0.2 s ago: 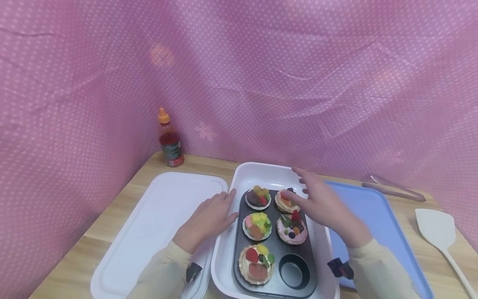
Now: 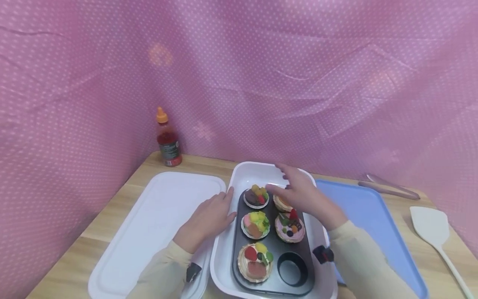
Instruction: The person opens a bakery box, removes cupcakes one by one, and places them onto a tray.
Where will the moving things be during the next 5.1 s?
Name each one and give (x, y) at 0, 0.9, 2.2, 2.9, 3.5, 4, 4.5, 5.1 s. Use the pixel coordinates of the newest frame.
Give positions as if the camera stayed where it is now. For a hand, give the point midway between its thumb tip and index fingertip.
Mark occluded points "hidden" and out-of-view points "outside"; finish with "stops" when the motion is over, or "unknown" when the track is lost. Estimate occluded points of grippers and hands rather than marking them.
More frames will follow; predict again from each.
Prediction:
right hand: (268, 175) (252, 186) (250, 194) stops

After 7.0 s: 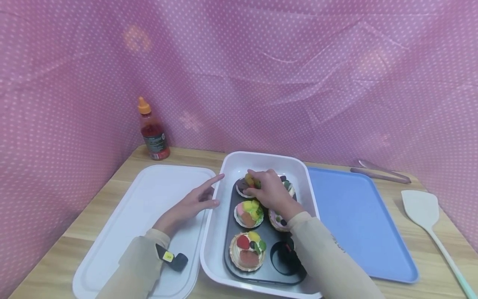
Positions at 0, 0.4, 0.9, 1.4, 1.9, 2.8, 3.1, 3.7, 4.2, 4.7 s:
chocolate cupcake with fruit topping: (247, 186) (247, 185) (248, 181) (250, 179) (250, 178) (263, 176) (263, 175) (281, 164) (311, 159) (326, 165)
right hand: (242, 181) (242, 181) (244, 175) (245, 173) (245, 172) (260, 169) (261, 169) (280, 158) (311, 151) (327, 156)

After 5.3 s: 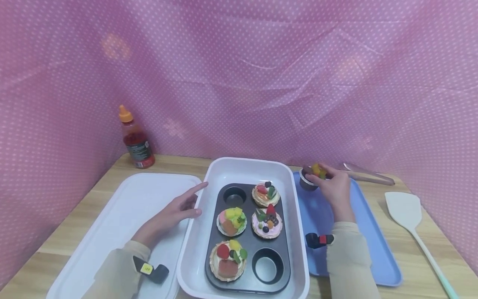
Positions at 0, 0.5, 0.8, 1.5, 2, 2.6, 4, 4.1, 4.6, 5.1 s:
right hand: (311, 169) (310, 170) (309, 171) (306, 174) (307, 175) (309, 174) (286, 164) (282, 166) (270, 171) (264, 174)

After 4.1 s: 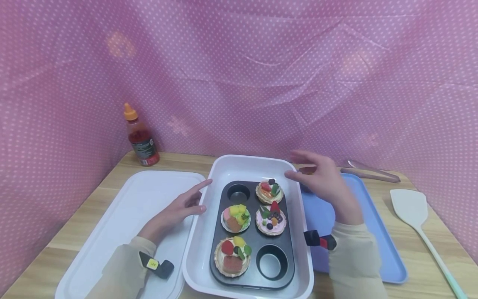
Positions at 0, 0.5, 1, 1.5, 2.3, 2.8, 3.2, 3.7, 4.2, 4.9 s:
right hand: (286, 163) (274, 169) (268, 171) (264, 176) (264, 180) (261, 184) (261, 186) stops

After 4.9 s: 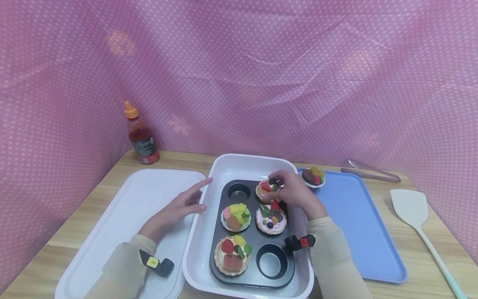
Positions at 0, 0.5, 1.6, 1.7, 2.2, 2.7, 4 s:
cream cupcake with berries and leaves: (269, 190) (269, 190) (271, 187) (271, 185) (272, 181) (278, 176) (318, 170)
right hand: (263, 188) (263, 188) (265, 184) (265, 182) (269, 176) (274, 170) (317, 158)

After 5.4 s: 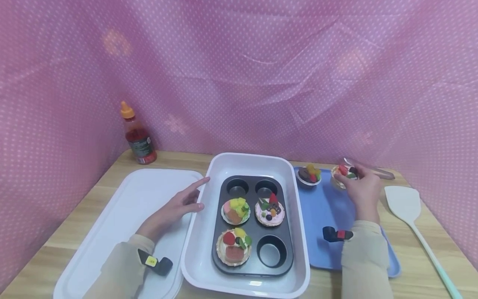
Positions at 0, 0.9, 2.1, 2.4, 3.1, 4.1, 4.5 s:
right hand: (340, 169) (340, 170) (349, 170) (339, 157) (257, 173) (235, 190) (238, 192)

